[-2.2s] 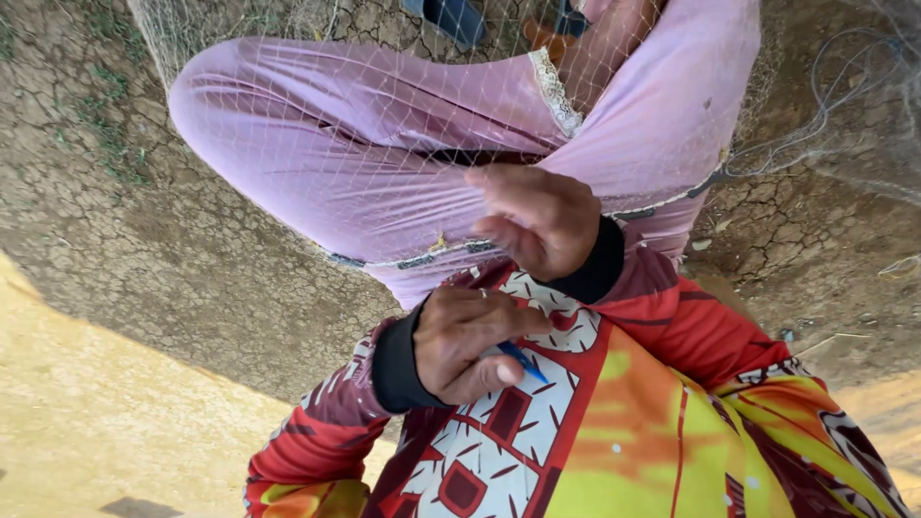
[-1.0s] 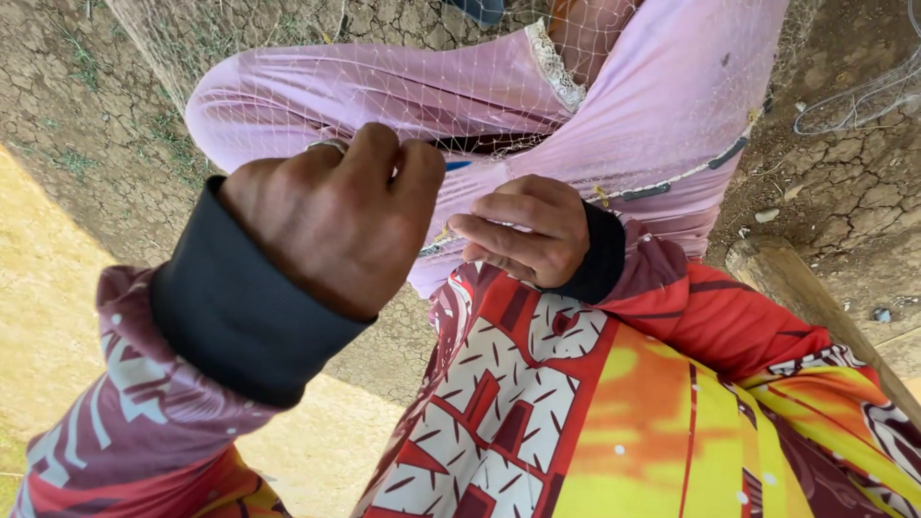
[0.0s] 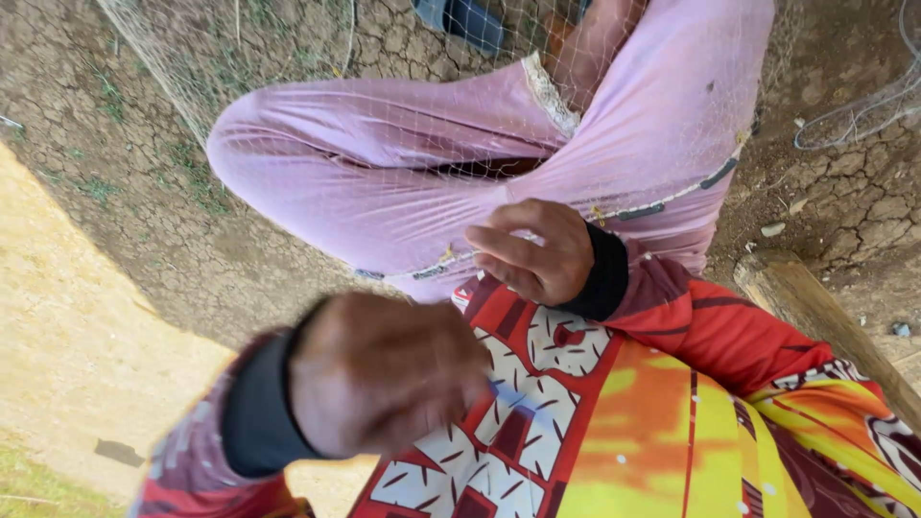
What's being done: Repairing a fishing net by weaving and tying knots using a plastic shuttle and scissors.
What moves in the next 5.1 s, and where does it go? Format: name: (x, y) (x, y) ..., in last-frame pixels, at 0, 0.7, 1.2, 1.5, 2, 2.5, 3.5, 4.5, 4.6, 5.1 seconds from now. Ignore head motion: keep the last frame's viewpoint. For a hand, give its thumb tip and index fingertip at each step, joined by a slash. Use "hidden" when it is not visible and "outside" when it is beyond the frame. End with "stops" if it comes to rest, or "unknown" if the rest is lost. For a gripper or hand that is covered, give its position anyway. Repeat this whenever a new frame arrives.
blue plastic netting shuttle: (504, 391) (396, 480) stops
blue-handled scissors: hidden hidden hidden hidden hidden hidden (338, 349) (382, 329) (392, 334) (393, 310)
fishing net with weighted edge rope: (482, 129) (413, 138) (411, 152) (408, 153) (402, 145) (408, 136) (377, 167) (321, 202) stops
left hand: (470, 389)/(477, 383) (294, 291)/(314, 290) (430, 266)/(412, 273) (445, 251)/(429, 254) (445, 243)/(435, 241) (460, 241)/(457, 237) (329, 341)/(330, 327) (384, 355)/(376, 306) (386, 364)/(382, 314) (400, 335)/(380, 285)
right hand: (481, 256)/(474, 234) (534, 240)/(536, 206) (562, 167)/(563, 142) (543, 166)/(539, 143) (544, 159)/(536, 138) (554, 144)/(548, 121) (466, 260)/(460, 231) (380, 197)/(376, 182) (387, 189)/(372, 173) (403, 245)/(413, 243)

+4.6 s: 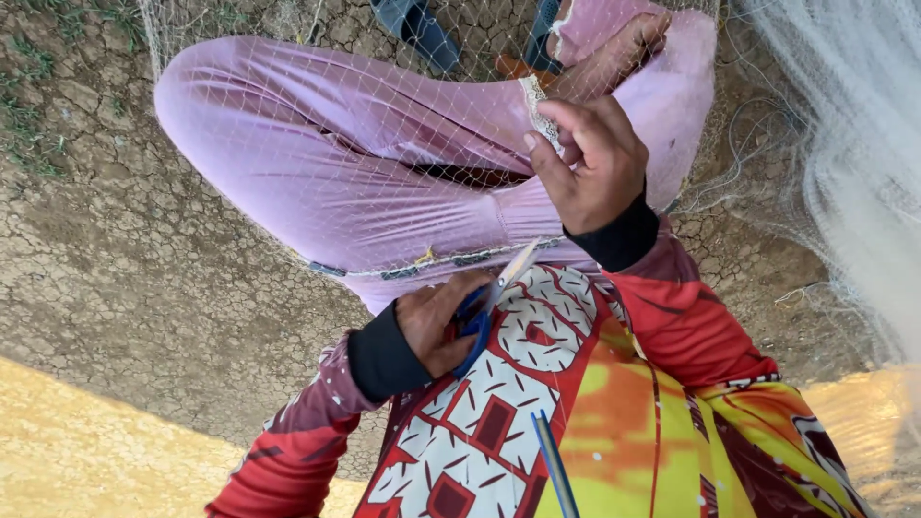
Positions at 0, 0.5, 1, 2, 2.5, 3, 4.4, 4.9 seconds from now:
blue-handled scissors: (486, 302) (501, 273) (538, 226) (539, 242) (535, 243) (531, 233) (546, 227) (548, 223)
fishing net with weighted edge rope: (453, 129) (466, 124) (470, 139) (472, 128) (467, 127) (470, 127) (475, 127) (465, 129)
left hand: (464, 340)/(485, 277) (494, 305)/(497, 242) (538, 256)/(528, 195) (525, 278)/(527, 214) (523, 278)/(523, 218) (522, 267)/(515, 207) (560, 257)/(542, 207) (556, 257)/(540, 203)
right hand: (540, 133)/(543, 108) (578, 192)/(578, 193) (629, 185)/(614, 187) (623, 104)/(598, 88) (572, 79)/(565, 92) (579, 121)/(588, 121) (591, 158)/(588, 154) (603, 157)/(599, 153)

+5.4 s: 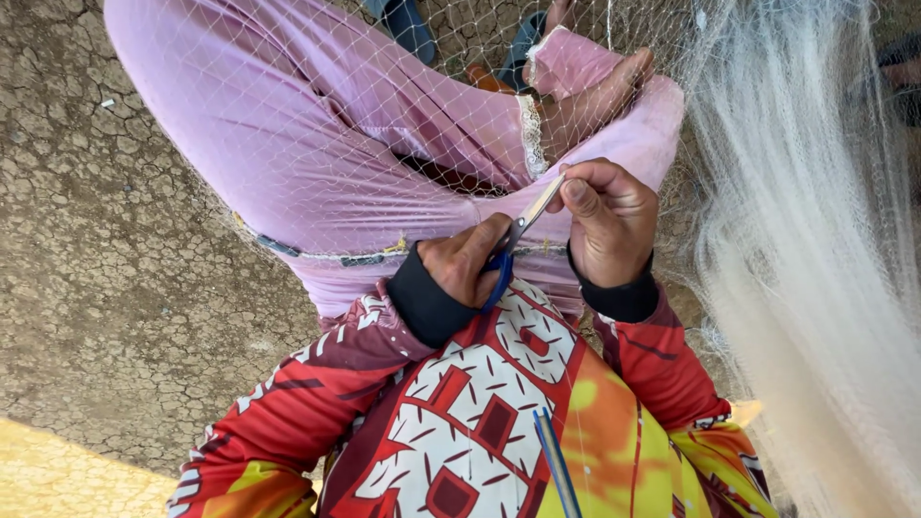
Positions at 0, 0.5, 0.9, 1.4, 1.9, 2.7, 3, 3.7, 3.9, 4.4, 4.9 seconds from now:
blue plastic netting shuttle: (557, 463) (557, 463) (557, 463) (557, 463) (557, 463) (478, 355) (516, 392) (540, 395) (540, 412) (535, 411) (533, 201)
blue-handled scissors: (511, 239) (285, 335) hidden hidden hidden hidden hidden hidden hidden hidden hidden
fishing net with weighted edge rope: (453, 129) (468, 128) (471, 135) (462, 126) (474, 95) (500, 103) (543, 113) (562, 120) (567, 119) (570, 136) (571, 140)
left hand: (512, 271)/(509, 221) (310, 321)/(275, 283) (309, 278)/(300, 271) (303, 266)/(298, 266) (252, 280)/(257, 290) (526, 354)/(528, 356) (616, 393)/(611, 398) (638, 399)/(639, 398) (621, 415)/(631, 413) (601, 410)/(615, 407) (569, 205)/(600, 187)
right hand: (570, 185)/(567, 178) (664, 141)/(664, 123) (677, 170)/(676, 154) (626, 181)/(628, 164) (542, 216)/(550, 193) (541, 168)/(531, 156) (555, 188)/(548, 176) (574, 180)/(555, 165) (567, 166)/(532, 150) (579, 188)/(574, 181) (571, 212)/(565, 209)

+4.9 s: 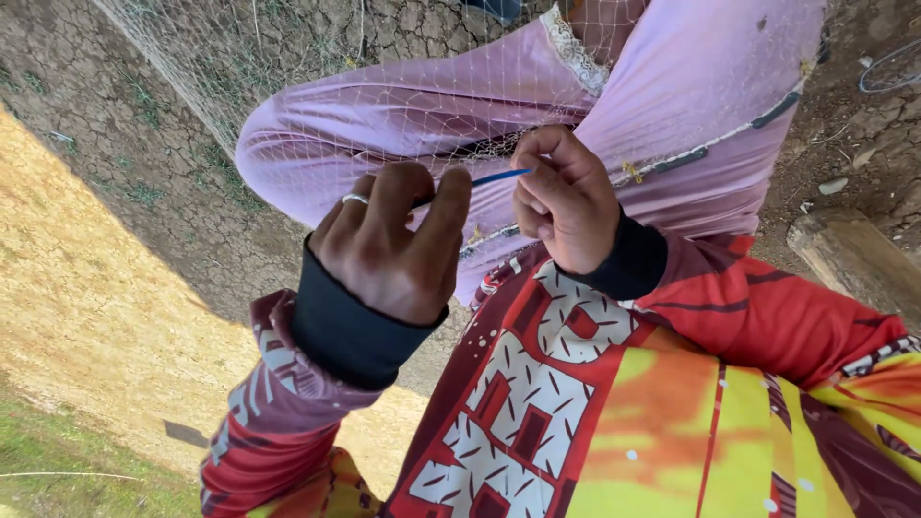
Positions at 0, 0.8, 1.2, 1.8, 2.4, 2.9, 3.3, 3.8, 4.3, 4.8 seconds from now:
blue plastic netting shuttle: (475, 183) (546, 173) (676, 329) (675, 249) (727, 309) (544, 195) (563, 184) (587, 165) (562, 218) (638, 249)
fishing net with weighted edge rope: (482, 101) (460, 94) (442, 117) (452, 102) (456, 126) (470, 116) (468, 116) (478, 115) (471, 128) (481, 132)
left hand: (445, 196)/(453, 167) (529, 186)/(530, 168) (591, 355)/(602, 348) (569, 312)/(578, 303) (578, 364)/(587, 353) (494, 230)/(478, 198) (509, 219)/(497, 208) (517, 234)/(537, 186) (501, 262)/(508, 239) (565, 281)/(578, 258)
right hand: (527, 168)/(525, 166) (557, 200)/(549, 179) (558, 212)/(548, 199) (604, 179)/(595, 168) (578, 197)/(577, 157) (629, 155)/(621, 163) (633, 163)/(617, 174) (608, 165)/(607, 180) (576, 157)/(573, 162) (601, 148)/(587, 150)

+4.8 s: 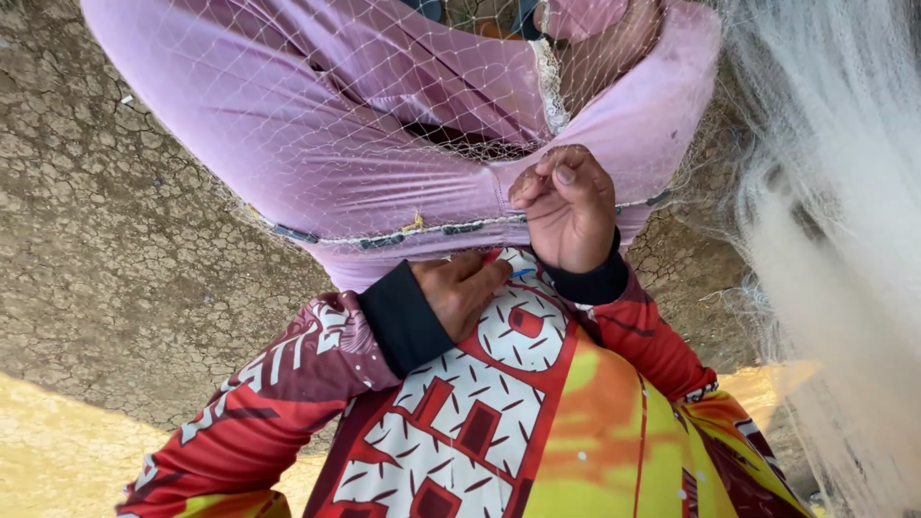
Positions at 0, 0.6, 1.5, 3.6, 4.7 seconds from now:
blue plastic netting shuttle: (515, 273) (534, 300) (528, 178) (645, 257) (475, 272)
fishing net with weighted edge rope: (453, 108) (452, 105) (502, 86) (496, 66) (510, 93)
left hand: (498, 285)/(512, 266) (511, 308)/(533, 291) (518, 165)/(525, 147) (641, 228)/(648, 228) (446, 247)/(460, 237)
right hand: (563, 174)/(547, 172) (540, 197)/(529, 181) (569, 198)/(580, 178) (514, 158)/(557, 144) (512, 202)/(524, 190)

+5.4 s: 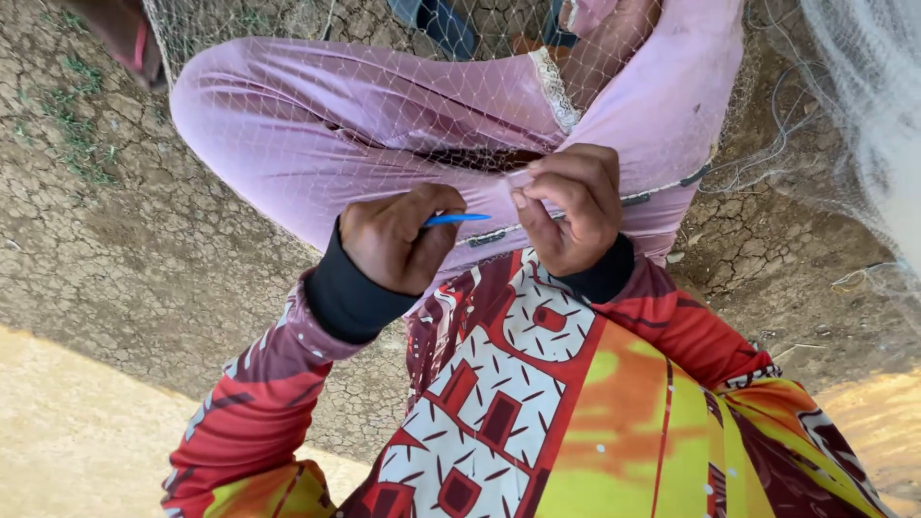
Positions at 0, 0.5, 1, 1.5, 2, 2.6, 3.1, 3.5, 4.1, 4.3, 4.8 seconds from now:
blue plastic netting shuttle: (440, 219) (436, 218) (459, 208) (496, 182) (507, 225) (529, 259) (365, 326) (505, 228) (530, 213) (565, 212) (520, 292)
fishing net with weighted edge rope: (460, 115) (452, 114) (468, 112) (463, 118) (469, 115) (483, 120) (477, 112) (453, 113) (447, 114) (448, 112) (478, 114)
left hand: (452, 219)/(461, 209) (459, 220)/(465, 219) (487, 213)/(489, 214) (544, 189)/(544, 183) (540, 221)/(545, 210) (543, 251)/(555, 238) (439, 286)/(449, 244) (476, 232)/(513, 224) (530, 216)/(529, 203) (557, 222)/(562, 200) (535, 325)/(532, 313)
right hand: (516, 184)/(525, 185) (524, 168)/(525, 165) (554, 182)/(560, 182) (570, 195)/(569, 195) (547, 181)/(547, 177) (547, 207)/(539, 196) (630, 206)/(554, 195) (676, 200)/(565, 196) (703, 219)/(552, 202) (692, 236)/(550, 217) (547, 255)/(534, 175)

